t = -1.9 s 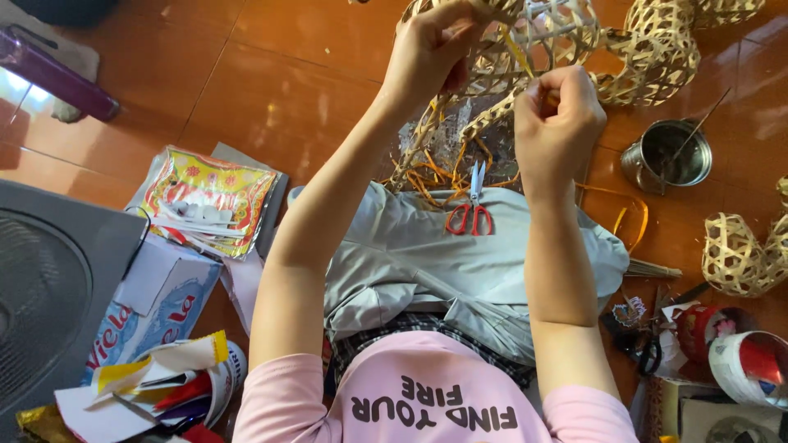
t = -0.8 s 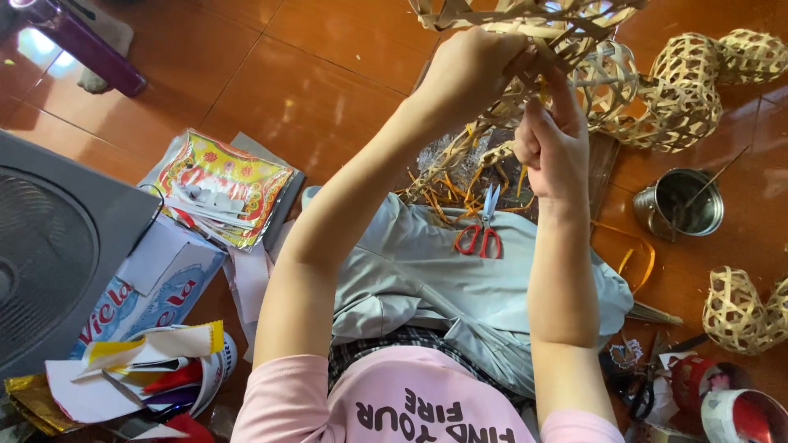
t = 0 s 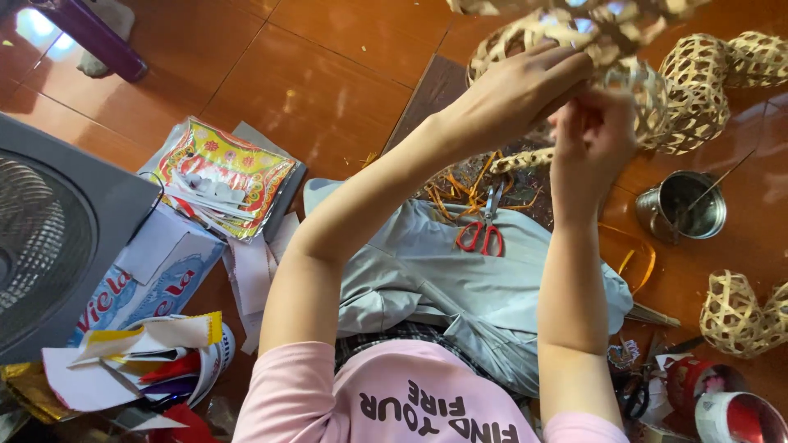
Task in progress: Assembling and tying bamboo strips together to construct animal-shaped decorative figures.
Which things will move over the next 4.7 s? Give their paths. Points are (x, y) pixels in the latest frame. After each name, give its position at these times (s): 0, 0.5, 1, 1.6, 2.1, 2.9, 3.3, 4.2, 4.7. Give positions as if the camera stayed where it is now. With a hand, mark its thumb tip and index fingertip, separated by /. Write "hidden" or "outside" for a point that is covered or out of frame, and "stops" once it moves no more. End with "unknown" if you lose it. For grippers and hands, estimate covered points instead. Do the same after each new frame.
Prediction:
woven bamboo horse frame: (573, 31) (582, 32) (571, 28) (578, 14) (597, 40) (557, 96) (540, 121) (563, 22) (568, 5)
short yellow ribbon tie: hidden hidden hidden hidden (583, 73) hidden hidden (539, 69) (551, 68)
left hand: (573, 105)/(581, 81) (568, 121)/(576, 99) (574, 108)/(566, 87) (561, 97)/(582, 76) (531, 73)/(532, 65) unknown
right hand: (571, 95)/(579, 97) (577, 116)/(588, 101) (571, 102)/(576, 110) (580, 94)/(582, 79) (619, 83)/(623, 99) unknown

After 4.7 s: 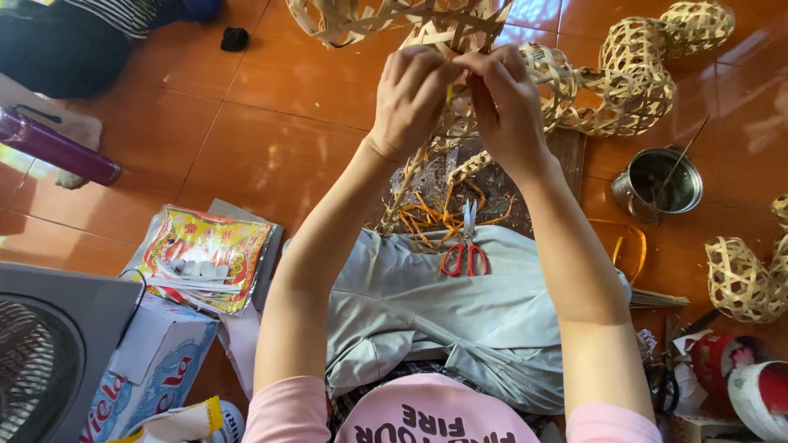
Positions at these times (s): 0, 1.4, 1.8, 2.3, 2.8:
woven bamboo horse frame: (443, 31) (480, 68) (389, 93) (423, 111) (440, 126)
short yellow ribbon tie: (449, 86) (418, 46) (309, 77) hidden hidden
left hand: (451, 89)/(457, 65) (408, 215)/(404, 203) (387, 203)/(389, 196) (389, 208)/(397, 209) (415, 229)/(422, 238)
right hand: (470, 76)/(464, 60) (529, 254)/(526, 248) (520, 267)/(517, 264) (512, 267)/(512, 260) (511, 266)/(513, 256)

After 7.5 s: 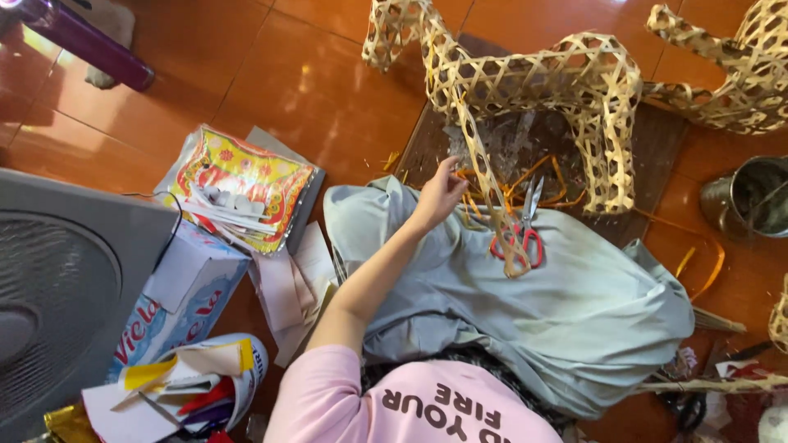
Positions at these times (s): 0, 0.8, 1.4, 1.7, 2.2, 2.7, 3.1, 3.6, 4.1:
woven bamboo horse frame: (529, 84) (529, 84) (555, 32) (597, 39) (648, 67) (621, 70) (572, 73) (526, 97) (496, 91)
long woven bamboo leg piece: hidden (327, 266) (308, 252) (360, 230) (386, 208) (353, 236) (407, 205) (418, 190) (392, 200)
left hand: (467, 185)/(459, 162) (409, 240)/(416, 217) (370, 214)/(371, 193) (432, 196)/(445, 162) (518, 133)/(523, 113) (530, 166)/(532, 150) (541, 172)/(536, 165) (507, 158)/(521, 147) (473, 165)/(462, 143)
right hand: (749, 379)/(752, 371) (482, 178)/(494, 154) (575, 116)/(584, 61) (622, 138)/(648, 101) (625, 187)/(659, 150) (596, 207)/(623, 170) (563, 190)/(580, 174) (698, 145)/(743, 42) (610, 82)/outside

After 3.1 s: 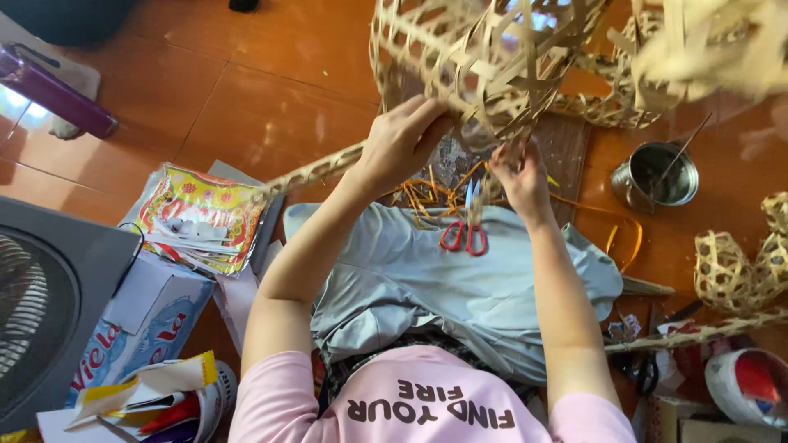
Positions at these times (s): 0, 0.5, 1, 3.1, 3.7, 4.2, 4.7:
woven bamboo horse frame: (480, 62) (438, 73) (416, 74) (452, 82) (498, 93) (564, 57) (578, 53)
long woven bamboo leg piece: (345, 160) (360, 159) (341, 174) (342, 156) (349, 94) (403, 127) (376, 113)
left hand: (449, 122)/(444, 118) (430, 125)/(440, 115) (407, 137)/(394, 118) (422, 115)/(402, 88) (473, 77)/(451, 51) (466, 87)/(469, 102) (486, 81)/(481, 77)
right hand: (490, 160)/(501, 145) (561, 90)/(585, 18) (496, 54)/outside unknown

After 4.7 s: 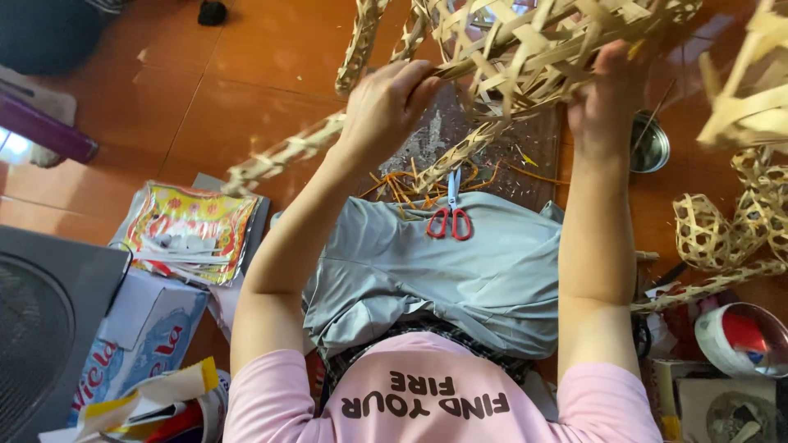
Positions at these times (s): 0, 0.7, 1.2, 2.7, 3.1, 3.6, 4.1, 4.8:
woven bamboo horse frame: (529, 43) (493, 61) (480, 61) (495, 80) (494, 77) (490, 115) (485, 115) (470, 40)
long woven bamboo leg piece: (335, 129) (326, 167) (362, 173) (427, 103) (438, 113) (423, 138) (408, 162) (392, 166)
left hand: (440, 83)/(436, 79) (428, 134)/(428, 122) (446, 131)/(437, 108) (432, 102)/(433, 87) (441, 110)/(447, 110) (417, 96)/(437, 103) (422, 91)/(443, 104) (406, 88)/(429, 98)
right hand: (626, 55)/outside (597, 81)/(611, 27) (577, 77)/(598, 19) (584, 108)/(593, 84) (589, 93)/(594, 72) (571, 144)/(571, 132) (532, 104)/(531, 96) outside

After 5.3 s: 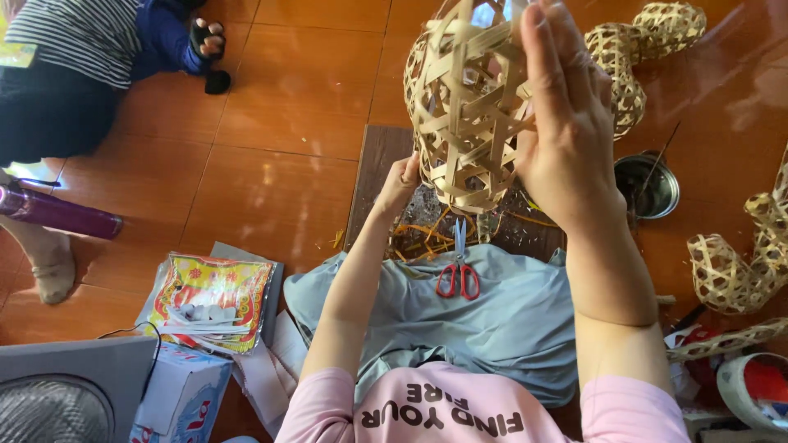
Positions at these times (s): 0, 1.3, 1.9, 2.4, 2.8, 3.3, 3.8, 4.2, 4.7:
woven bamboo horse frame: (468, 111) (467, 102) (471, 112) (464, 155) (470, 161) (475, 165) (472, 160) (474, 158) (462, 169)
left hand: (417, 151)/(436, 165) (413, 146)/(435, 155) (414, 150)/(432, 166) (412, 159)/(432, 173) (416, 169)/(434, 183) (413, 168)/(426, 183) (420, 168)/(436, 183) (418, 168)/(432, 181) (406, 167)/(428, 176)
right hand: (549, 95)/(544, 23) (501, 28)/(507, 39) (458, 195)/(474, 179) (482, 204)/(485, 186) (443, 199)/(452, 177) (448, 201)/(454, 177) (436, 201)/(465, 172) (442, 179)/(458, 165) (457, 203)/(467, 184)

